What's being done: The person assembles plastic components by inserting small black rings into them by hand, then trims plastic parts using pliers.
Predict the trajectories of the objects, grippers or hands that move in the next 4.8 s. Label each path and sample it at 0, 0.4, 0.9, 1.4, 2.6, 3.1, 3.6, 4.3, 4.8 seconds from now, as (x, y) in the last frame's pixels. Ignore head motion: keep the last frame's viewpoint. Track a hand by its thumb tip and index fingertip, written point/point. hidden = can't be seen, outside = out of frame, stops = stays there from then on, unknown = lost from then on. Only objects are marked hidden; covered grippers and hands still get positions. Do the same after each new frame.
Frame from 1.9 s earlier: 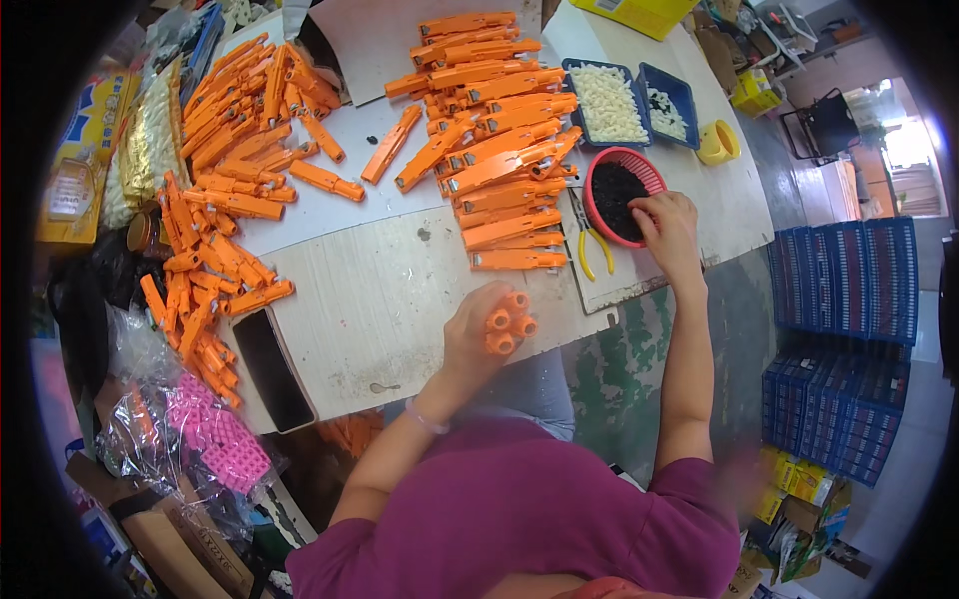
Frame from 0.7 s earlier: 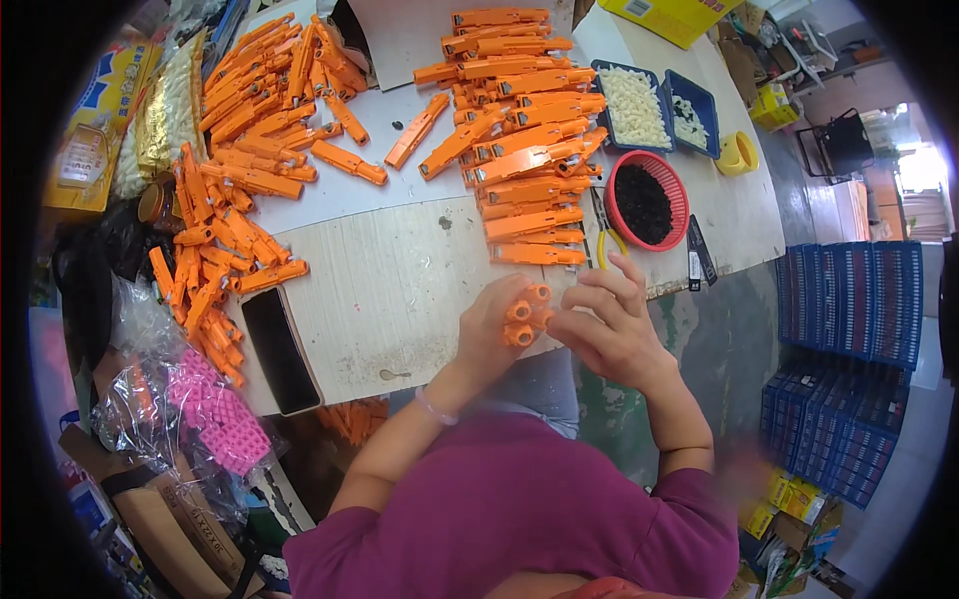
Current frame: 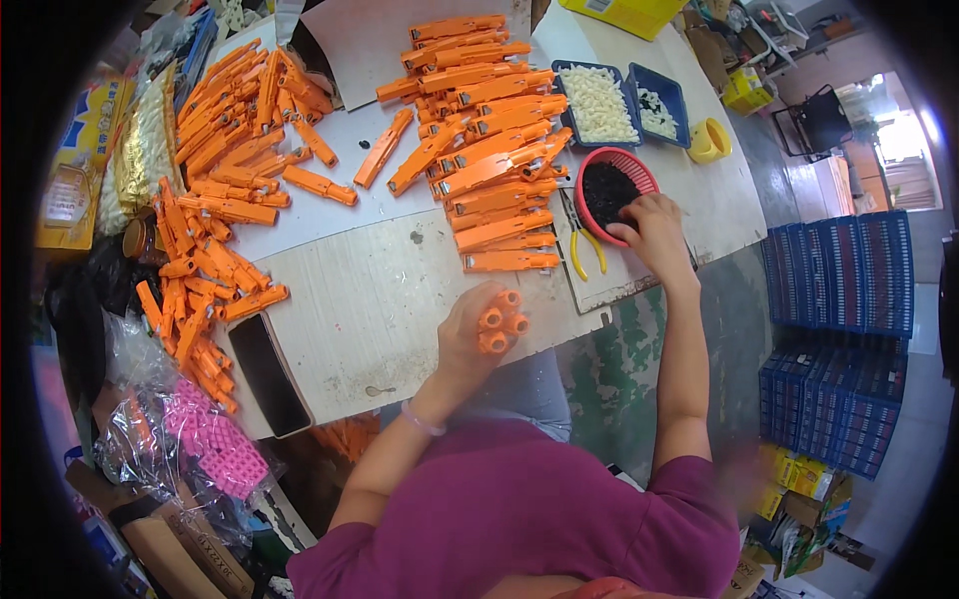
right hand: (616, 226)/(626, 218) (610, 217)/(617, 212) (612, 221)/(615, 214) (532, 347)/(527, 341) (586, 193)/(588, 172) (586, 127)/(596, 123) (551, 260)/(544, 249) (527, 303)/(523, 291) (550, 306)/(542, 297)

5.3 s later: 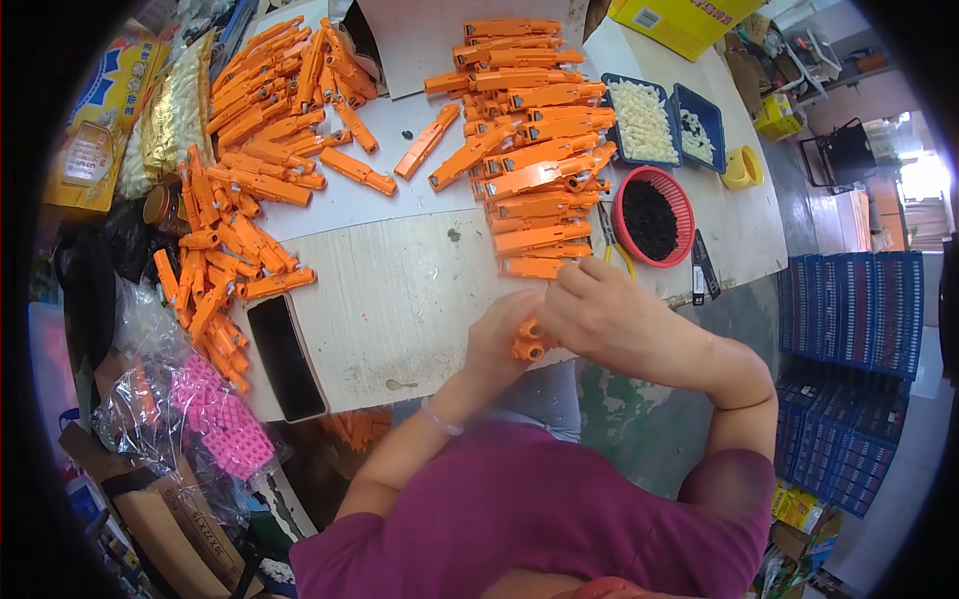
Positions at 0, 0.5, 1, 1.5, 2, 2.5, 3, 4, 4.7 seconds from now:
left hand: (547, 339)/(539, 298) (545, 326)/(535, 288) (543, 326)/(531, 289) (544, 327)/(533, 290) (545, 325)/(533, 289) (549, 328)/(538, 289) (549, 335)/(537, 290) (547, 335)/(536, 296) (547, 319)/(532, 286)
right hand: (574, 326)/(573, 317) (635, 142)/(644, 142) (649, 128)/(645, 127) (628, 142)/(635, 144) (625, 134)/(631, 129) (643, 153)/(647, 149) (566, 338)/(574, 327) (579, 354)/(581, 345) (625, 132)/(640, 138)

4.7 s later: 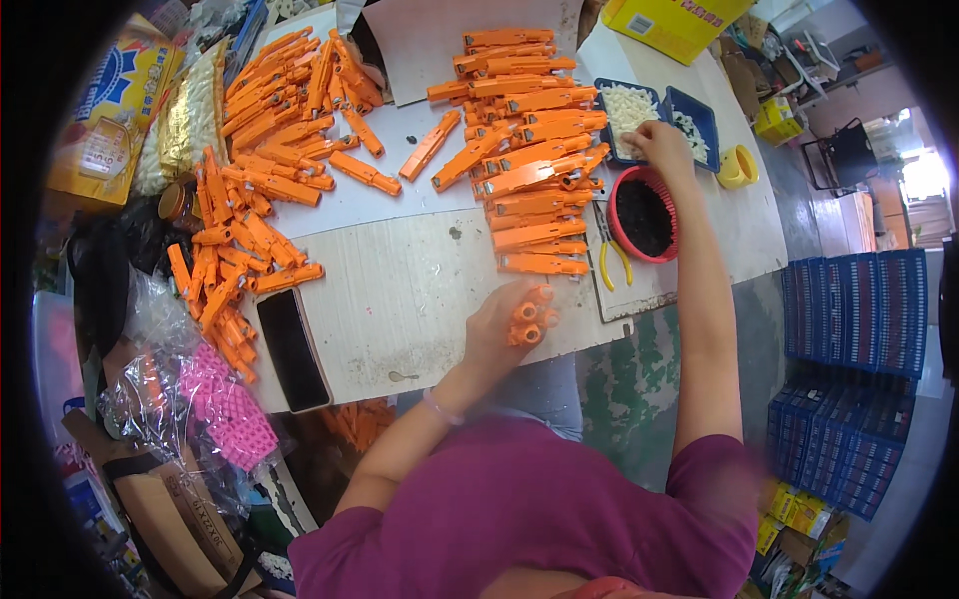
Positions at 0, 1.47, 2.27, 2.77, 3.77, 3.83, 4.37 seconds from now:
left hand: (546, 314)/(530, 281) (552, 330)/(537, 284) (551, 336)/(538, 285) (542, 328)/(536, 291) (548, 316)/(530, 280) (551, 317)/(533, 280) (549, 329)/(535, 282)
right hand: (622, 136)/(636, 142) (550, 341)/(546, 331) (567, 345)/(542, 332) (559, 363)/(557, 345) (646, 128)/(647, 124) (654, 126)/(654, 122) (565, 314)/(557, 301)

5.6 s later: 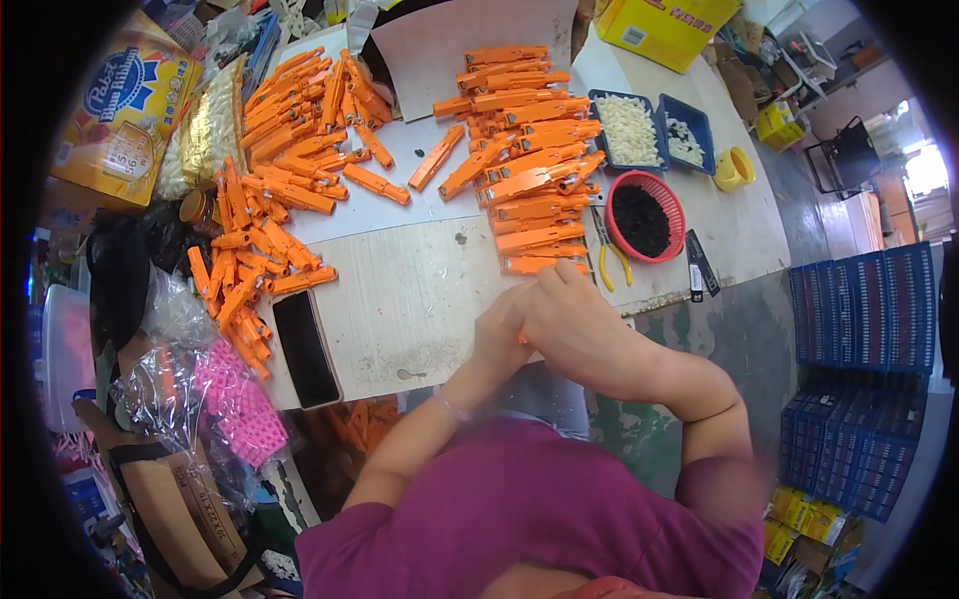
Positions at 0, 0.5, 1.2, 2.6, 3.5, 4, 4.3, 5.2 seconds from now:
bunch of orange plastic housings: (524, 334) (553, 283) (502, 64) (450, 91) stops
yellow-handled pliers: (608, 249) (608, 249) (608, 249) (608, 249) (538, 338) (463, 366) (461, 420) (617, 329)
orange plastic housing: hidden hidden hidden (452, 70) (417, 271) (411, 363) hidden hidden
orange plastic housing: (542, 265) (542, 265) (542, 265) (542, 265) (542, 265) (542, 265) (542, 265) (527, 300)
left hand: (547, 329)/(539, 291) (554, 292)/(546, 244) (562, 95)/(537, 51) (458, 72)/(445, 64) (435, 274)/(429, 246) (429, 352)/(417, 341) (424, 425)/(438, 422) (559, 303)/(558, 288)
right hand: (554, 337)/(548, 328) (610, 311)/(618, 315) (572, 328)/(580, 331) (595, 283)/(616, 278) (544, 344)/(534, 348) (468, 371)/(473, 361) (470, 419)/(473, 405) (604, 335)/(599, 338)

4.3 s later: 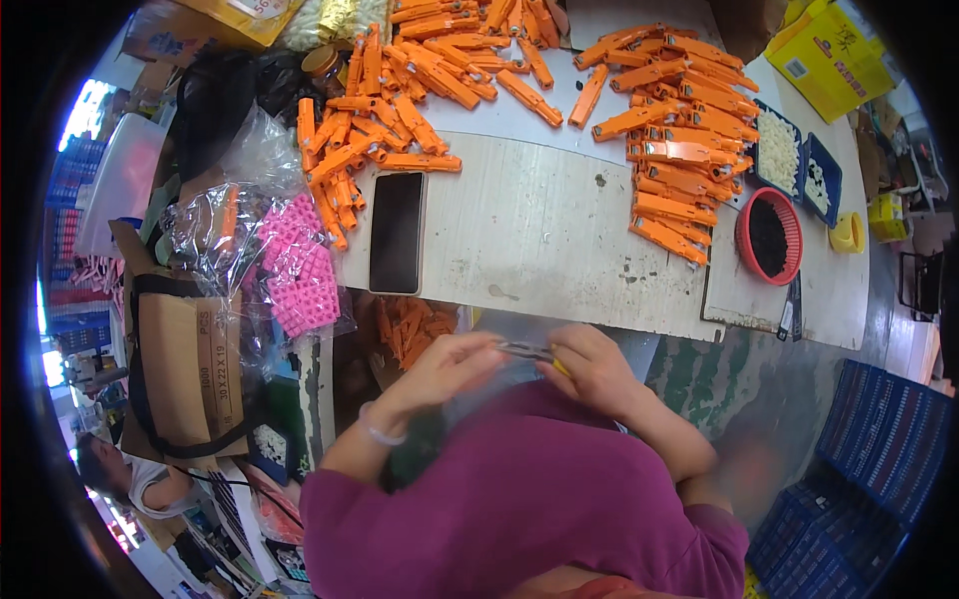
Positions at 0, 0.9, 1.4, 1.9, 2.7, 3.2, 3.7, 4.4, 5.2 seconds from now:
yellow-handled pliers: (544, 356) (714, 325) (624, 327) (683, 309) (694, 282) (655, 285) (632, 319) (742, 311) (659, 313)
orange plastic housing: (670, 241) (639, 264) (549, 298) hidden hidden hidden hidden hidden hidden
orange plastic housing: hidden hidden hidden hidden (626, 234) (575, 247) (545, 292) hidden hidden
orange plastic housing: hidden hidden hidden hidden (672, 244) (665, 237) (665, 237) (659, 231) (606, 273)
left hand: (495, 350)/(507, 354) (666, 281)/(669, 266) (580, 298)/(576, 312) (552, 338)/(569, 312) (670, 246)/(674, 226) (622, 247)/(620, 232) (585, 290)/(586, 303) (665, 282)/(675, 266) (626, 285)/(625, 287)
right hand: (542, 361)/(551, 349) (699, 328)/(691, 330) (608, 332)/(618, 326) (655, 318)/(645, 326) (680, 290)/(677, 290) (640, 294)/(642, 293) (614, 320)/(625, 325) (731, 323)/(707, 325) (639, 312)/(648, 312)

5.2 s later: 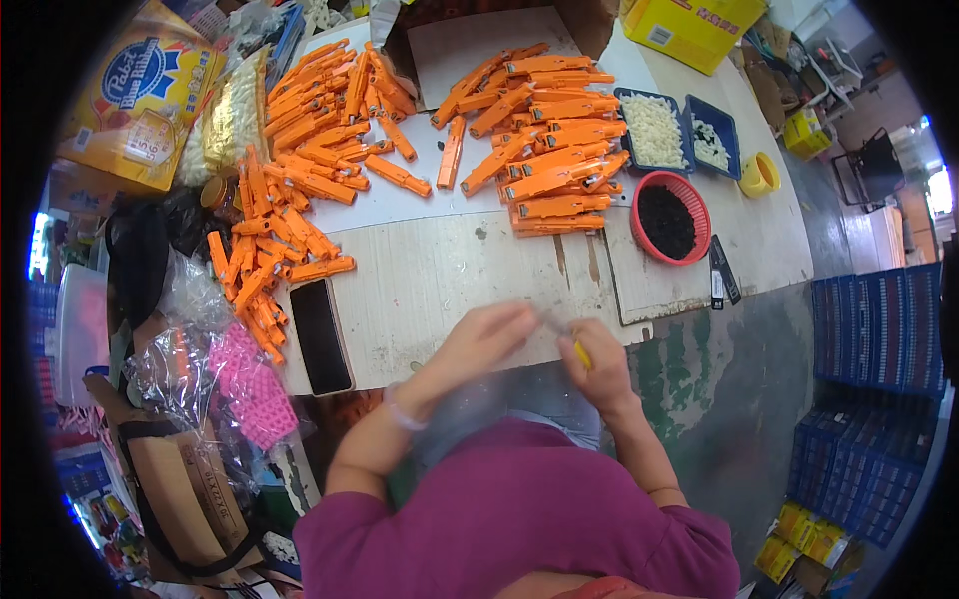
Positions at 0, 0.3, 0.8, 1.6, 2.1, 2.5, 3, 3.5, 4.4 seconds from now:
yellow-handled pliers: (571, 340) (485, 381) (615, 330) (579, 292) (537, 361) (649, 309) (608, 308) (578, 309) (605, 317)
orange plastic housing: (502, 325) (414, 413) hidden hidden hidden hidden hidden hidden hidden
orange plastic housing: hidden hidden hidden (499, 278) (404, 416) hidden hidden hidden hidden
orange plastic housing: hidden hidden hidden (579, 309) (579, 309) (580, 316) (558, 291) (503, 296) hidden
left hand: (531, 325)/(534, 325) (427, 389)/(439, 401) (559, 233)/(567, 200) (548, 266)/(541, 242) (421, 405)/(419, 398) (579, 322)/(565, 303) (575, 292)/(572, 269) (543, 288)/(538, 270) (527, 339)/(539, 306)
right hand: (556, 342)/(566, 340) (489, 392)/(494, 378) (601, 335)/(592, 336) (571, 300)/(574, 297) (531, 369)/(537, 358) (642, 321)/(624, 326) (603, 317)/(604, 317) (570, 318)/(571, 318) (595, 326)/(586, 328)

